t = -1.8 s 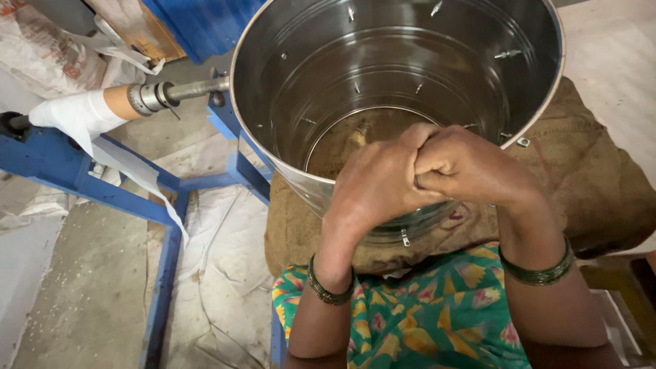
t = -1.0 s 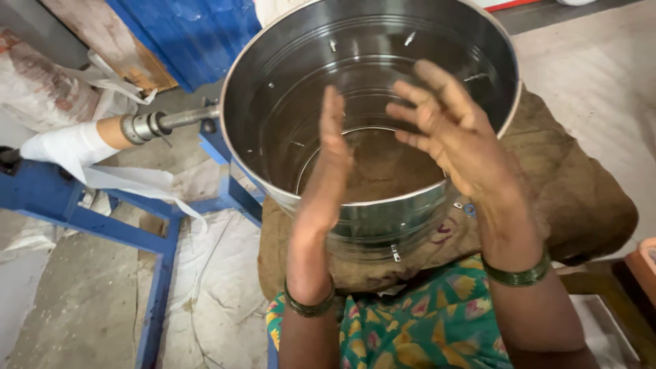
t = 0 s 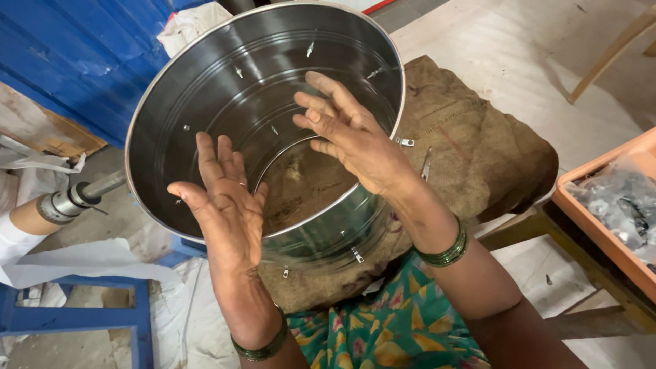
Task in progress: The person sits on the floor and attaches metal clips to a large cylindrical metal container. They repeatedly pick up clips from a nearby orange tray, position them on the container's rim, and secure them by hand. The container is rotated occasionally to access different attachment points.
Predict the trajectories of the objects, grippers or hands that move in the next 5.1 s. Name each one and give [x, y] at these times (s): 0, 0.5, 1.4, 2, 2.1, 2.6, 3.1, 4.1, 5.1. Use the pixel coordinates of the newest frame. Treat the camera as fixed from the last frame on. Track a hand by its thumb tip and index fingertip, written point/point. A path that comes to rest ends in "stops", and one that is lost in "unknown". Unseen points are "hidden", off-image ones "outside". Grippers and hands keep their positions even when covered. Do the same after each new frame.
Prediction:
left hand: [159, 190]/[204, 134] [160, 191]/[203, 135] [218, 236]/[204, 201] [253, 264]/[214, 261] [275, 262]/[240, 268] [275, 258]/[243, 256] unknown
right hand: [315, 111]/[312, 77] [312, 114]/[314, 77] [279, 210]/[277, 182] [326, 160]/[330, 158] [347, 137]/[345, 135] [529, 194]/[545, 172] [655, 282]/outside outside [655, 249]/outside

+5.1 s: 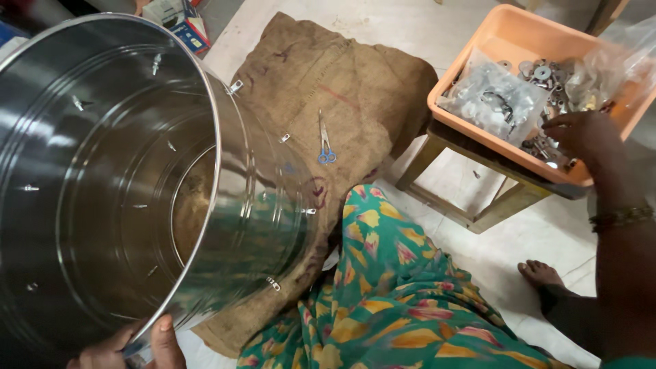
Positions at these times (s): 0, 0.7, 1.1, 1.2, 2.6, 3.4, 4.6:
large steel cylindrical container: [138, 190] [109, 213] [174, 250] stops
metal clip bolt: hidden hidden hidden hidden [306, 267] [302, 301] [300, 289]
round metal washer: hidden hidden [399, 231] [393, 236] [299, 313] [296, 301] [297, 291]
left hand: [169, 317]/[140, 338] [176, 303]/[146, 319] [254, 317]/[243, 307] [278, 300]/[292, 280] [297, 313]/[295, 288] [300, 304]/[307, 291] [293, 318]/[256, 301]
right hand: [548, 129]/[550, 124] [513, 142]/[518, 141] [387, 215]/[385, 215] [353, 250]/[350, 250] [315, 272]/[300, 254] [319, 294]/[310, 287] [311, 288]/[301, 281]

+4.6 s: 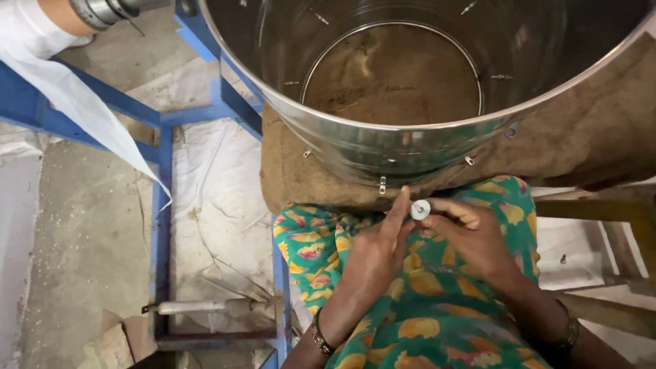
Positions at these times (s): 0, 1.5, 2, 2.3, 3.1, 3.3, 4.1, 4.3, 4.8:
metal clip bolt: [421, 210] [392, 185] [388, 170] stops
round metal washer: [419, 209] [392, 182] [390, 162] stops
small metal nut: hidden hidden hidden hidden [382, 229] [384, 234] [417, 231] hidden hidden
left hand: [411, 228]/[402, 186] [360, 215]/[372, 203] [364, 216]/[376, 203] [360, 210]/[375, 202] [342, 214]/[388, 201] [348, 217]/[379, 194] [375, 214]/[380, 186] [396, 191]/[400, 184] [391, 174]/[410, 182]
right hand: [431, 218]/[422, 204] [404, 193]/[395, 202] [399, 177]/[392, 182] [405, 176]/[383, 178] [387, 237]/[383, 220] [395, 235]/[390, 220] [421, 244]/[409, 223] [444, 187]/[423, 166] [384, 82]/[374, 90]

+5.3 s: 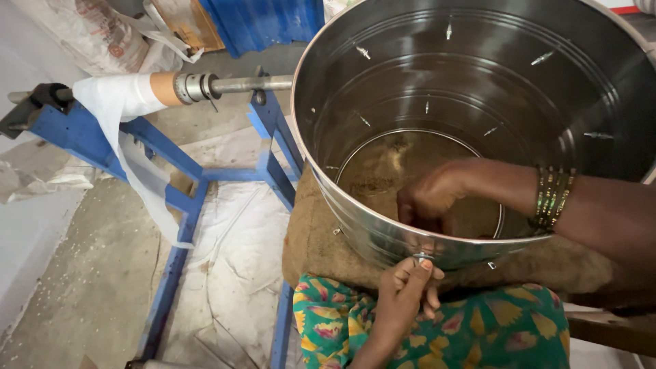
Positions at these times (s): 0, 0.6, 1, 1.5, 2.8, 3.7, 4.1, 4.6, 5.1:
left hand: [424, 262]/[438, 278] [426, 261]/[440, 277] [427, 262]/[441, 278] [428, 263]/[441, 278] [426, 265]/[436, 284] [434, 269]/[446, 285] stops
right hand: [426, 229]/[411, 241] [422, 242]/[419, 246] [422, 240]/[426, 244] [419, 238]/[422, 241] [422, 221]/[411, 234] [434, 242]/[427, 253] [432, 239]/[430, 250] [439, 250]/[431, 257] [433, 251]/[430, 259]

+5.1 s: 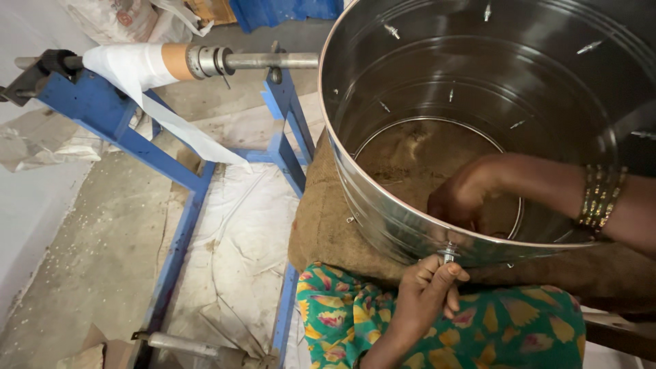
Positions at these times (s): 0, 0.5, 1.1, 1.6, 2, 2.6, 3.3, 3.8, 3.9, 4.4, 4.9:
large steel cylindrical container: [477, 131] [477, 131] [477, 131] [477, 131] [477, 131] [477, 131] [465, 130] [421, 105] [451, 99] stops
metal clip bolt: [449, 258] [449, 259] [450, 257] [448, 262] [448, 259] [471, 254] [458, 243] [377, 188] stops
round metal washer: [450, 253] [450, 253] [451, 253] [448, 258] [444, 256] [445, 239] [420, 233] hidden hidden hidden hidden
left hand: [453, 264]/[462, 279] [453, 265]/[460, 280] [454, 269]/[454, 279] [451, 274]/[447, 280] [446, 270]/[444, 277] [443, 265]/[433, 250] [438, 253]/[414, 243] [357, 205]/[348, 198] [352, 207]/[345, 201] [342, 254]/[340, 248] [372, 248]/[371, 245]
right hand: [451, 243]/[447, 250] [449, 243]/[449, 248] [454, 243]/[451, 249] [449, 246]/[446, 250] [434, 217]/[428, 215] [636, 54]/[616, 52] outside [596, 223]/[588, 229] [581, 231]/[583, 229] outside outside

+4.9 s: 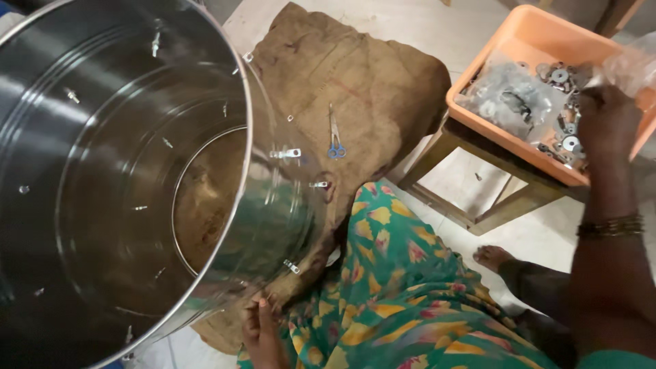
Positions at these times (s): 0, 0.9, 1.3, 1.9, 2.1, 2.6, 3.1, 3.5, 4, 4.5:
round metal washer: hidden hidden hidden [572, 118] [572, 115] [531, 129] [486, 144] [446, 157] [339, 279] [322, 293]
left hand: [262, 304]/[262, 299] [264, 303]/[264, 297] [263, 305]/[264, 297] [261, 304]/[263, 296] [263, 303]/[264, 294] [264, 309]/[265, 298] [265, 309]/[268, 300] [313, 290]/[310, 282] [343, 294]/[325, 283] [317, 296]/[318, 288]
right hand: [584, 105]/[584, 100] [609, 96]/[601, 100] [559, 130]/[564, 123] [581, 116]/[581, 114] [581, 118]/[581, 113] [550, 128]/[558, 126] [466, 264]/[451, 257] [450, 142]/[439, 145] [339, 240]/[328, 256] [339, 252]/[334, 262]

